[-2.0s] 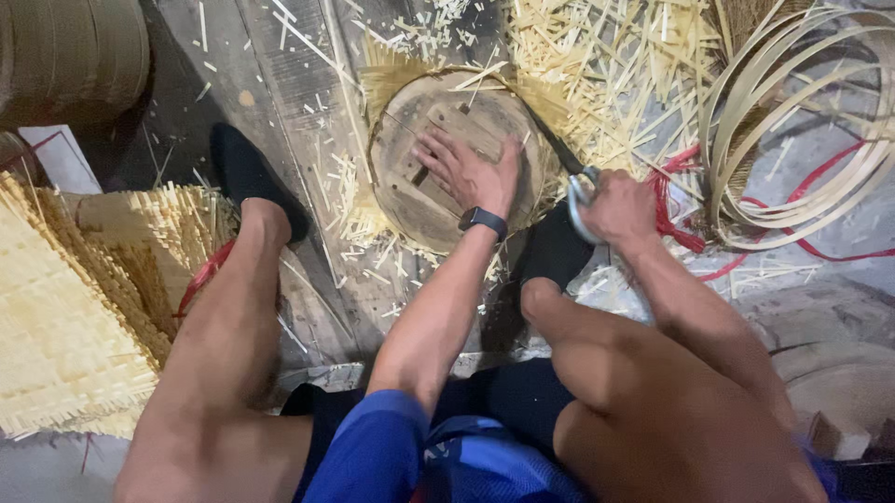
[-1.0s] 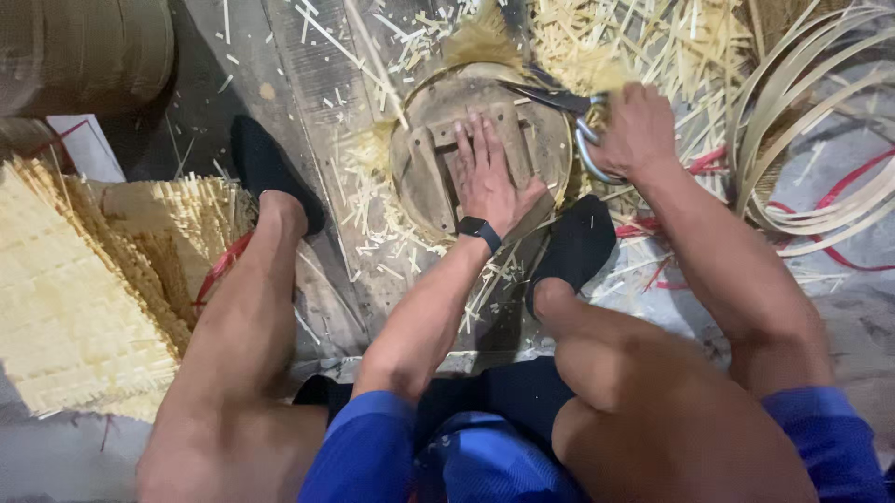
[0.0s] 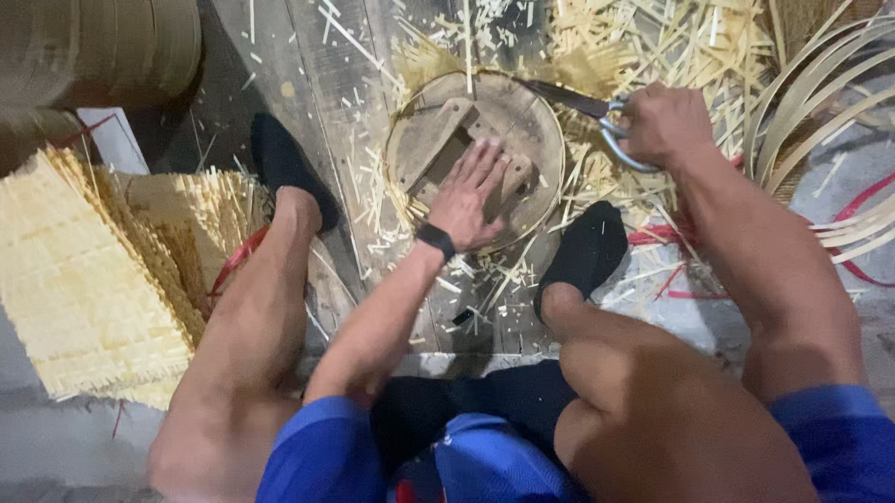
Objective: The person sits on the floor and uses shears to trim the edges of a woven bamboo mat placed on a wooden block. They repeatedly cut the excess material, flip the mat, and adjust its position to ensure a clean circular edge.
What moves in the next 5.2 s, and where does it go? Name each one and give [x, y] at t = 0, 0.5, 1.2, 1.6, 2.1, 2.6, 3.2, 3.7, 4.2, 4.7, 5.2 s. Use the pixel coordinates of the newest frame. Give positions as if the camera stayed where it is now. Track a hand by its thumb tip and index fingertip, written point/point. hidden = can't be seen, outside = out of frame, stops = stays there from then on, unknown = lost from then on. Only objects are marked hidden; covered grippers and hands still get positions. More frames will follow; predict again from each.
large metal shears: [597, 109] [586, 111] [570, 108] [574, 103] [580, 117] [579, 115] [586, 115] [580, 106] [567, 87] [592, 132] [566, 110]
round wooden block: [475, 161] [470, 163] [480, 167] [483, 166] [479, 163] [475, 164] [477, 164] [480, 165] [493, 164] [485, 171] [484, 167]
round woven bamboo tray: [475, 161] [470, 163] [480, 167] [483, 166] [479, 163] [475, 164] [477, 164] [480, 165] [493, 164] [485, 171] [484, 167]
left hand: [504, 221]/[507, 149] [531, 188]/[477, 145] [517, 222]/[495, 156] [497, 232]/[500, 166] [538, 153]/[462, 124] [535, 180]/[480, 127] [536, 186]/[484, 129] [526, 212]/[504, 136] [513, 236]/[532, 164] [560, 164]/[484, 142] [556, 190]/[494, 147]
right hand: [610, 135]/[636, 128] [596, 124]/[614, 111] [586, 120]/[602, 106] [590, 120]/[607, 107] [596, 137]/[615, 137] [593, 138]/[614, 118] [599, 135]/[624, 114] [610, 132]/[631, 106] [594, 111]/[611, 95] [601, 151]/[629, 127] [588, 122]/[616, 98]

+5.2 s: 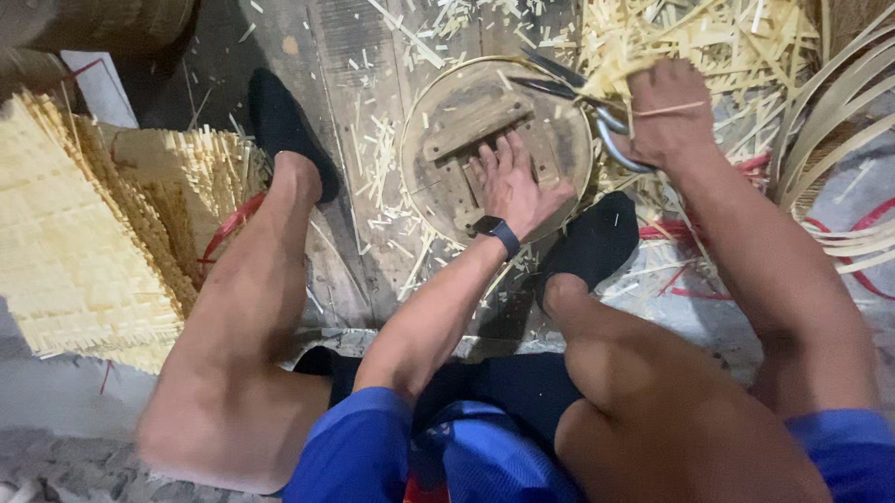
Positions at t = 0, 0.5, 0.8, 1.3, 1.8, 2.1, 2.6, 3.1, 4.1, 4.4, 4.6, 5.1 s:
large metal shears: [590, 95] [571, 83] [700, 48] [722, 77] stops
round wooden block: [495, 152] [496, 152] [493, 152] [499, 161] [498, 163] [503, 162] [506, 162] [507, 131] [520, 54] [606, 153] [671, 155] [634, 125]
round woven bamboo tray: [495, 152] [496, 152] [493, 152] [499, 160] [498, 163] [503, 162] [506, 162] [508, 131] [494, 55] [451, 96] [502, 106] hidden
left hand: [569, 184]/[508, 132] [553, 210]/[515, 142] [534, 222]/[520, 148] [528, 73]/[526, 60] [526, 74]/[513, 65] [428, 118]/[414, 124] [426, 195]/[425, 204] [470, 214]/[470, 220] [478, 175]/[448, 129] [375, 146]/[385, 133] [448, 168]/[454, 163] outside
right hand: [612, 111]/[646, 88] [595, 106]/[631, 76] [691, 68]/[711, 67] [599, 143]/[604, 137] [576, 142]/[587, 145] [581, 183]/[594, 176] [586, 187]/[595, 182] [589, 179]/[595, 166] [541, 77]/[511, 100] [725, 142]/[677, 99] [813, 167]/[767, 109] [763, 128]/[712, 78]

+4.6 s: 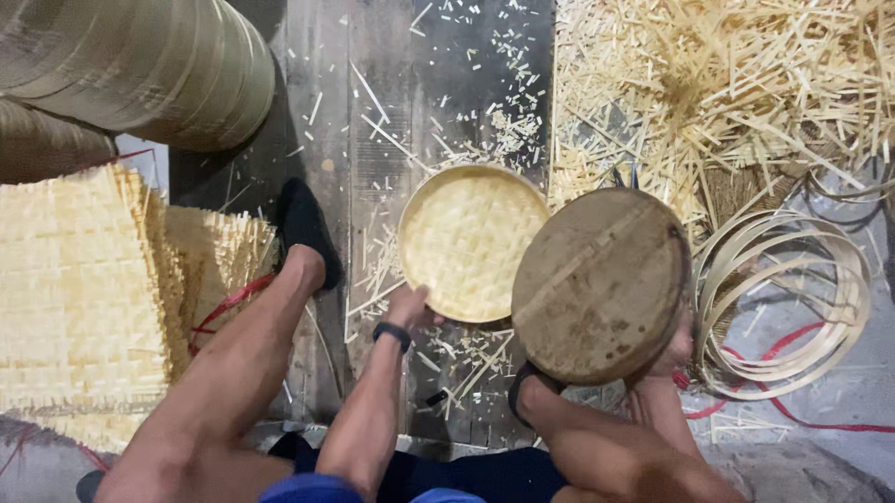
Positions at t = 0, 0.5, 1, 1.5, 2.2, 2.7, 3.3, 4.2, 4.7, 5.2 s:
round wooden block: [598, 286] [573, 264] [487, 240] [468, 219] [468, 219] hidden hidden hidden hidden hidden
square woven bamboo mat: [73, 291] [73, 291] [12, 307] [43, 287] outside [441, 245] [459, 243] [461, 243] [447, 227] [463, 264]
left hand: [424, 284]/[429, 281] [468, 162]/[456, 140] [143, 298]/[69, 299] [130, 344]/[127, 341] outside [427, 347]/[429, 330] [384, 260]/[374, 260] [392, 256]/[375, 246] [369, 253]/[343, 241] [351, 226]/[313, 214]
right hand: [688, 304]/[656, 265] [654, 275]/[620, 241] [571, 239]/[534, 228] [514, 294]/[502, 300] [535, 293]/[524, 298] [556, 254]/[543, 254] [519, 270]/[535, 239] [461, 292]/[460, 251] [719, 309]/[760, 314] [730, 365]/[735, 358]

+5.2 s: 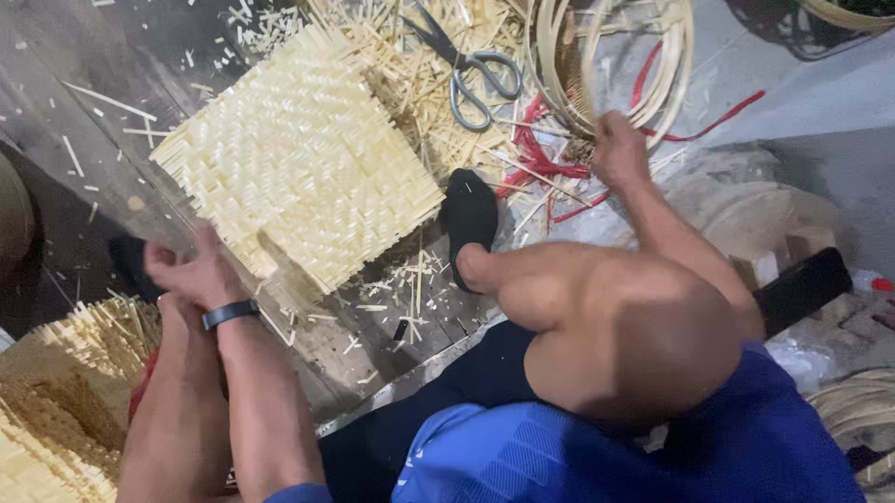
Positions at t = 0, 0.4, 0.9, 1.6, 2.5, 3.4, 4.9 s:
thin bamboo hoop: [632, 67] [535, 24] [352, 141] [319, 94] [404, 230] [280, 113] [331, 173]
left hand: [202, 224]/[156, 237] [271, 138]/[301, 103] [174, 177]/[221, 179] [224, 209]/[253, 173] [211, 163]/[289, 214] [136, 201]/[190, 232] [244, 227]/[251, 238]
right hand: [605, 136]/[605, 127] outside outside/[421, 31] outside/[430, 23] [308, 197]/[321, 161] [406, 3]/[384, 37] [398, 110]/[398, 95]

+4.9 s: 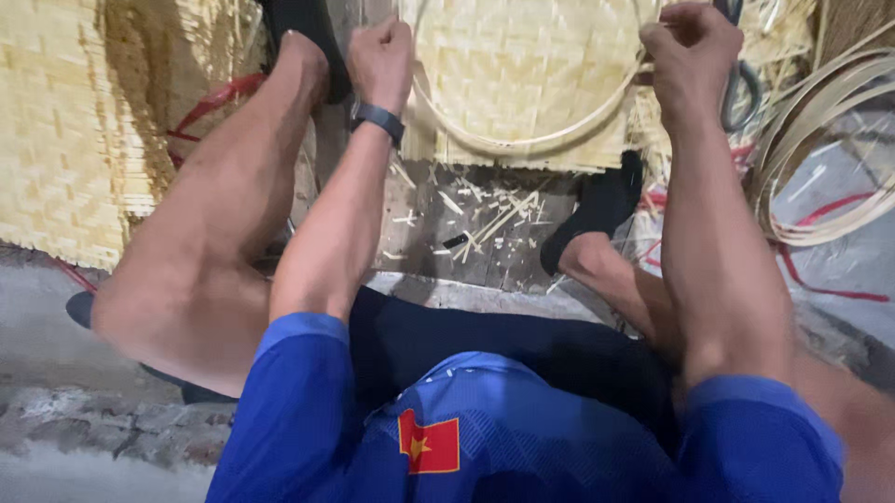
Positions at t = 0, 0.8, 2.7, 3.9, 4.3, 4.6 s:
square woven bamboo mat: [520, 63] [520, 63] outside outside [546, 2] outside
thin bamboo hoop: [526, 39] [515, 63] [508, 10] [540, 12] [531, 11] outside
left hand: [399, 20]/[393, 37] [408, 58]/[403, 51] outside outside outside outside
right hand: [650, 31]/[662, 15] [629, 47]/[644, 49] outside outside outside [464, 114]/[477, 45]

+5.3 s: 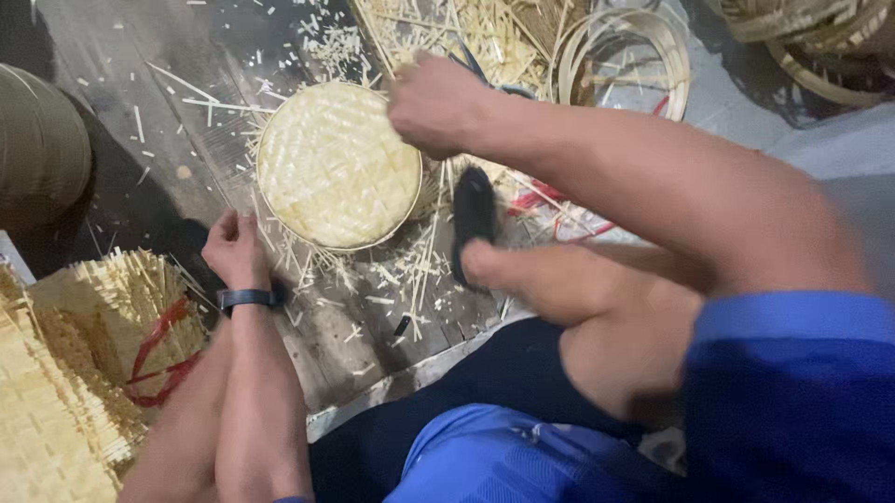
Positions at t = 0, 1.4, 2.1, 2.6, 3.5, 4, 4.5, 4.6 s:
large metal shears: [482, 80] [482, 80] [488, 101] [494, 89] [453, 142] [455, 130] [445, 126] [427, 121]
square woven bamboo mat: [338, 165] [357, 160] [367, 172] stops
thin bamboo hoop: [338, 168] [359, 162] [368, 174] stops
left hand: [250, 219]/[240, 219] [375, 201]/[324, 201] [394, 167]/[337, 169] [411, 152]/[348, 158] [426, 184]/[372, 145] [422, 204]/[389, 145] [417, 225]/[409, 157] [417, 227]/[411, 158]
right hand: [415, 147]/[421, 131] [368, 165]/[335, 132] [500, 130]/[509, 102] [473, 140]/[481, 143] [472, 159]/[484, 148] [460, 148]/[480, 139] [452, 139]/[463, 123] [450, 139]/[465, 126]

